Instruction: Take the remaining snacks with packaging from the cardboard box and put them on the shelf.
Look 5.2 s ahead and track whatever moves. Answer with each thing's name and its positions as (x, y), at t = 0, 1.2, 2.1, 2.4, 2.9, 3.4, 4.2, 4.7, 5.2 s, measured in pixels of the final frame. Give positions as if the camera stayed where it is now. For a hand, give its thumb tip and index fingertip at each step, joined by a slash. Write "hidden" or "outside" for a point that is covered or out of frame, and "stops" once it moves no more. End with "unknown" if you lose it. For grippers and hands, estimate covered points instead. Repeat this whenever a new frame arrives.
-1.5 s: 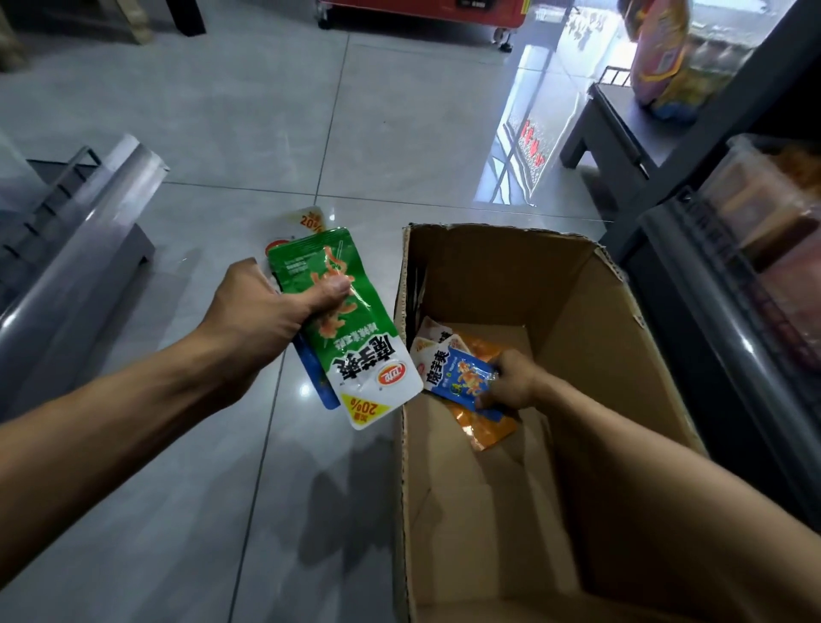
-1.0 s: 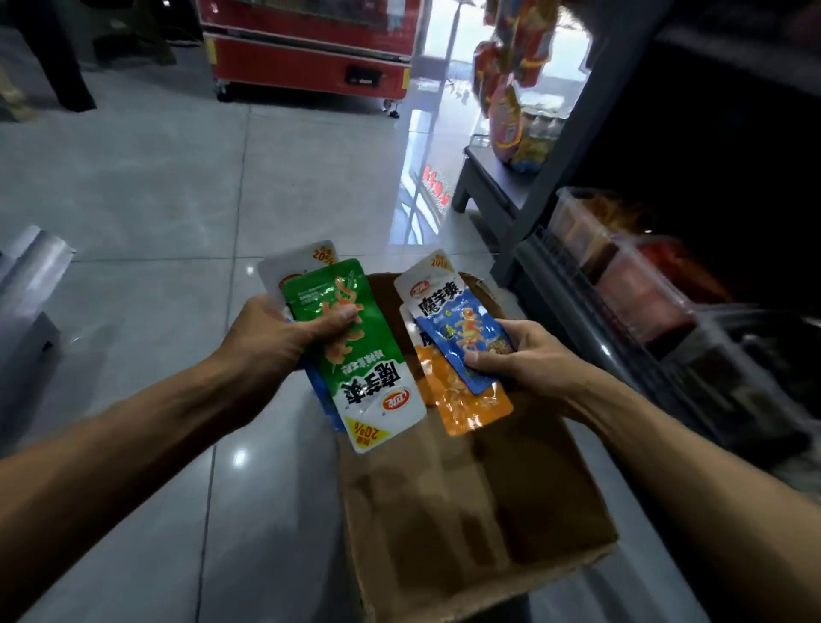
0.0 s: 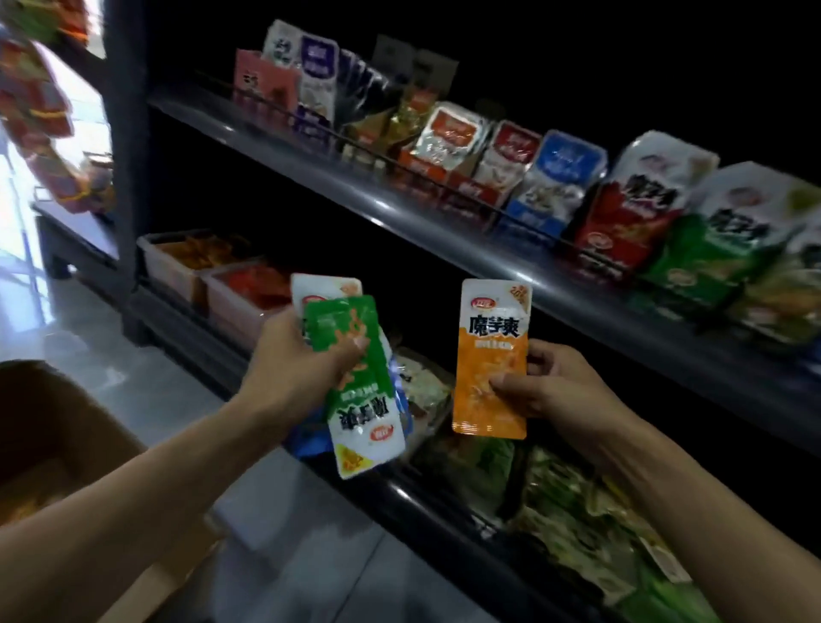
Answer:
green snack packet: (355, 384) outside outside outside (768, 348) (743, 286) (806, 213) (763, 207) (762, 209)
blue snack packet: (321, 366) outside outside (815, 394) (708, 373) (658, 354) (628, 340) (610, 325) (614, 328)
blue snack packet: (396, 392) outside outside outside (757, 450) (718, 432) (673, 408) (650, 390) (651, 393)
orange snack packet: (493, 360) outside outside outside stops
left hand: (361, 341)/(359, 334) outside outside outside (770, 314)/(745, 310) (706, 300)/(690, 302) (679, 298)/(659, 303) (658, 283)/(643, 289) (663, 290)/(647, 292)
right hand: (487, 381)/(484, 359) outside outside outside (762, 369)/(778, 345) (787, 287)/(790, 259) (812, 215)/outside (780, 204)/(798, 187) (796, 196)/outside

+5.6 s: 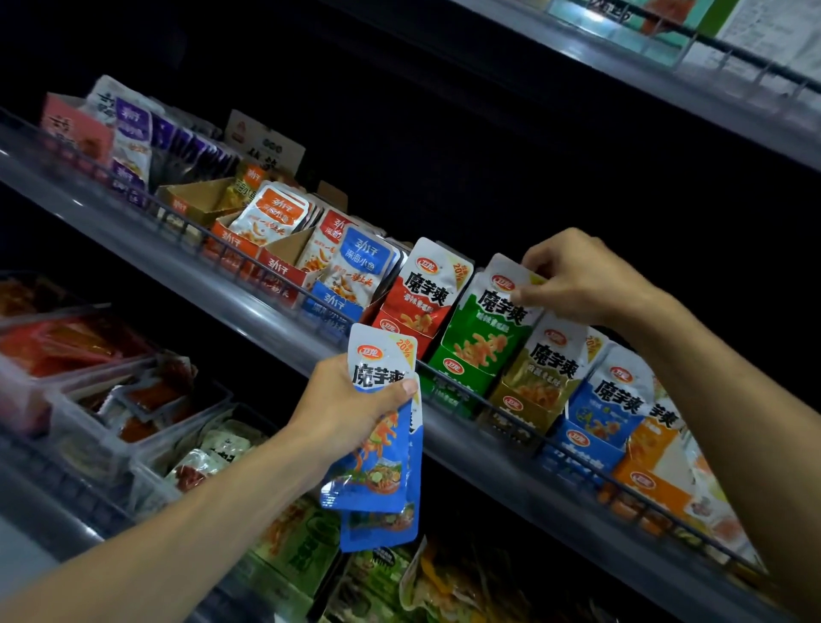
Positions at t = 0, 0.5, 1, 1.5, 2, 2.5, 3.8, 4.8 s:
blue snack packet: (372, 419) (380, 416) (437, 415) (575, 491) (666, 480) (662, 379) (616, 402) hidden
blue snack packet: (398, 488) (416, 477) (489, 433) (564, 496) (659, 484) (658, 382) (616, 402) hidden
left hand: (414, 382)/(405, 382) (387, 350)/(400, 376) (434, 359)/(448, 352) (590, 495)/(579, 483) (650, 503)/(627, 483) (578, 483)/(582, 429) (602, 466)/(609, 415) outside
right hand: (502, 290)/(514, 289) (507, 266)/(518, 278) (457, 446)/(454, 426) (596, 442)/(598, 426) (688, 471)/(693, 443) (674, 365)/(691, 355) (631, 361)/(641, 336) outside

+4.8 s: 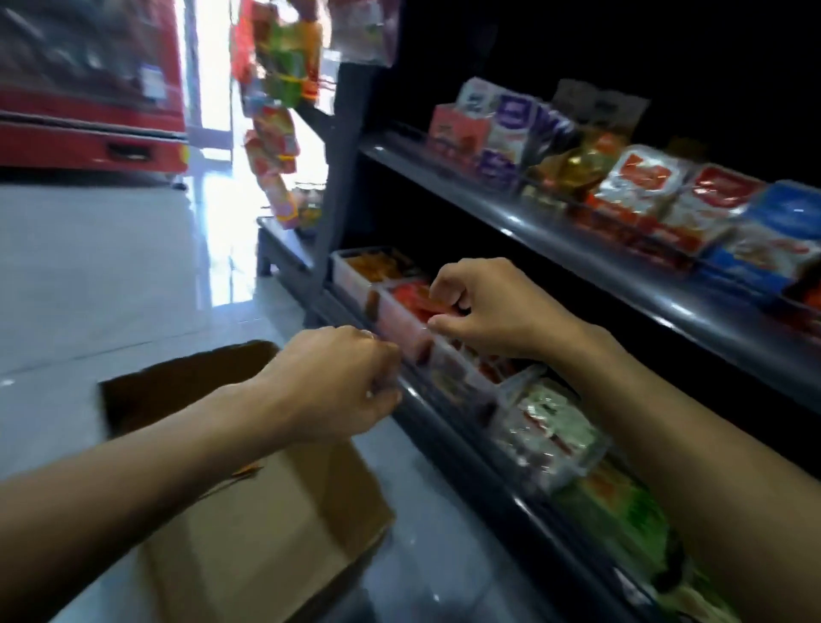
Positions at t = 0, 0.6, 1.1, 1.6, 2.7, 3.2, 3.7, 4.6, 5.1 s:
orange snack packet: hidden (192, 459) (196, 460) (194, 392) (6, 434) (47, 383) outside outside (48, 403)
bunch of orange snack packets: hidden hidden (126, 435) (126, 435) (165, 420) (89, 424) outside outside (86, 421)
orange snack packet: hidden hidden hidden hidden hidden hidden hidden (161, 528) (240, 402)
left hand: (408, 385)/(393, 377) (150, 480)/(124, 490) (141, 488)/(123, 488) (161, 439)/(144, 439) (4, 396)/(3, 394) (63, 372)/(101, 390) (4, 482)/outside (24, 510)/outside (115, 409)/(88, 381)
right hand: (424, 321)/(429, 305) (205, 436)/(208, 419) (220, 480)/(222, 445) (204, 406)/(193, 402) (200, 388)/(192, 385) (130, 369)/(125, 368) (137, 508)/(159, 494) (175, 516)/(160, 513) (259, 385)/(237, 384)

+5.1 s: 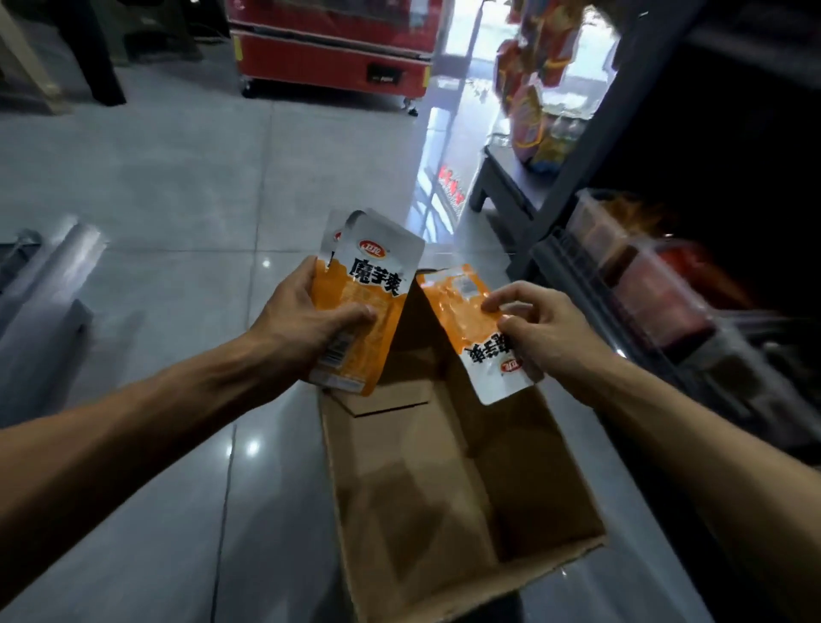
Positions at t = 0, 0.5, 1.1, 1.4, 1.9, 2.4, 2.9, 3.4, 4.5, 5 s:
orange snack packet: (331, 276) (633, 286) outside outside hidden hidden hidden hidden hidden hidden
bunch of orange snack packets: (363, 304) (704, 332) outside hidden hidden hidden hidden hidden hidden hidden
orange snack packet: (478, 334) outside outside hidden hidden hidden hidden hidden hidden hidden
left hand: (375, 301)/(357, 266) (687, 354)/(667, 290) outside outside unknown
right hand: (503, 321)/(482, 312) outside outside outside unknown

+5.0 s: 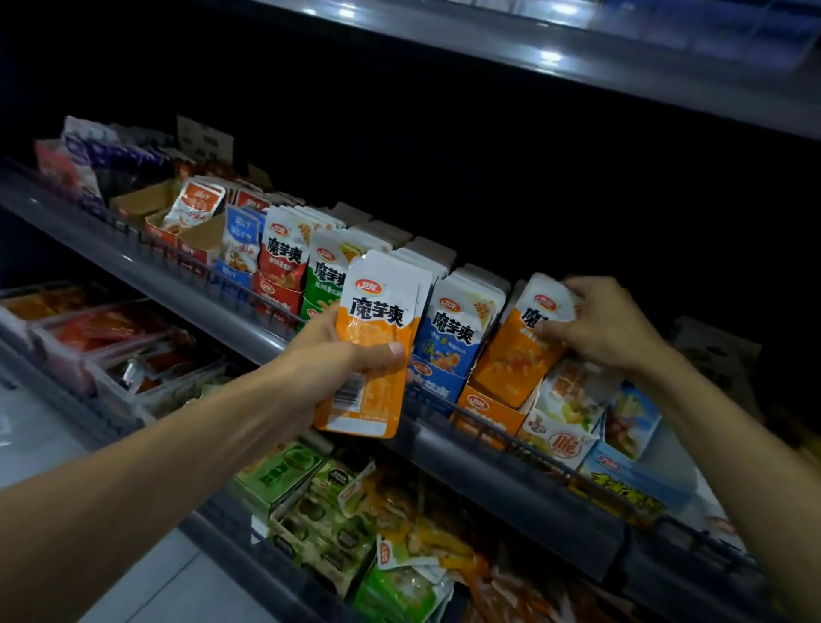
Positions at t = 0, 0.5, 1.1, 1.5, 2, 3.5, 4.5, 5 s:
orange snack packet: (525, 342) (511, 353) hidden hidden hidden hidden hidden hidden
bunch of orange snack packets: (371, 346) (384, 346) (395, 362) (382, 380) (373, 380) (289, 375) (253, 369) (269, 342)
orange snack packet: (525, 342) (512, 353) (504, 344) stops
left hand: (405, 353)/(390, 324) (390, 348)/(386, 323) (396, 367)/(388, 307) (373, 372)/(375, 332) (370, 364)/(360, 323) (295, 363)/(290, 309) (285, 354)/(291, 391) (302, 391)/(286, 370)
right hand: (534, 321)/(543, 303) (523, 338)/(538, 297) (423, 313)/(441, 292) (441, 300)/(448, 299) (401, 313)/(410, 291) (325, 325)/(338, 294) (306, 307)/(318, 312) (315, 296)/(312, 288)

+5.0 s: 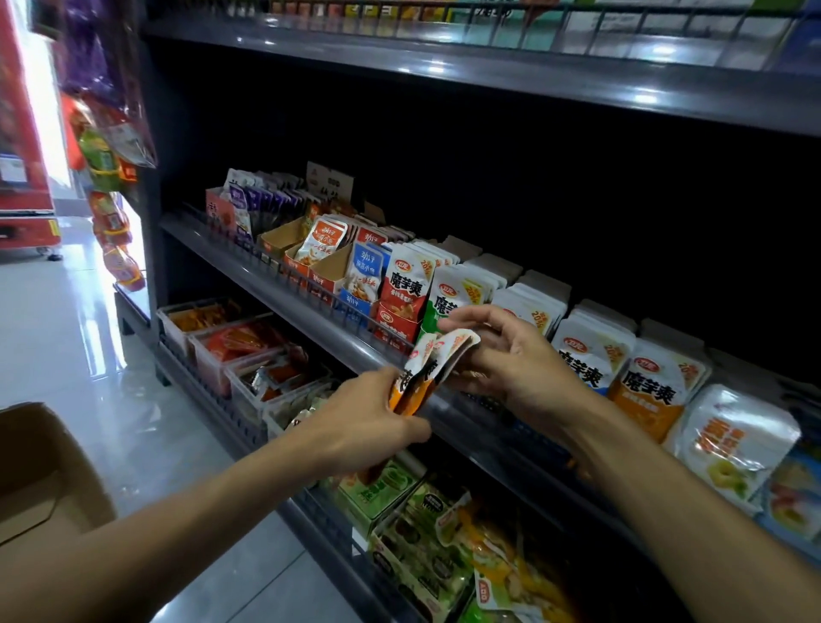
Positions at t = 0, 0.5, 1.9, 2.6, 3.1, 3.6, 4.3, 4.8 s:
bunch of orange snack packets: (423, 379) (491, 405) (646, 406) (653, 403) (634, 420) (634, 420) (634, 420) hidden
left hand: (436, 423)/(420, 400) (500, 437)/(480, 354) (615, 474)/(612, 418) (616, 467)/(618, 415) (603, 454)/(619, 379) (532, 407)/(536, 337) (470, 351)/(469, 299) (408, 302)/(417, 264)
right hand: (451, 334)/(445, 325) (516, 389)/(514, 351) (645, 402)/(655, 359) (639, 390)/(689, 320) (664, 381)/(683, 343) (588, 350)/(593, 305) (483, 304)/(496, 265) (431, 283)/(450, 259)

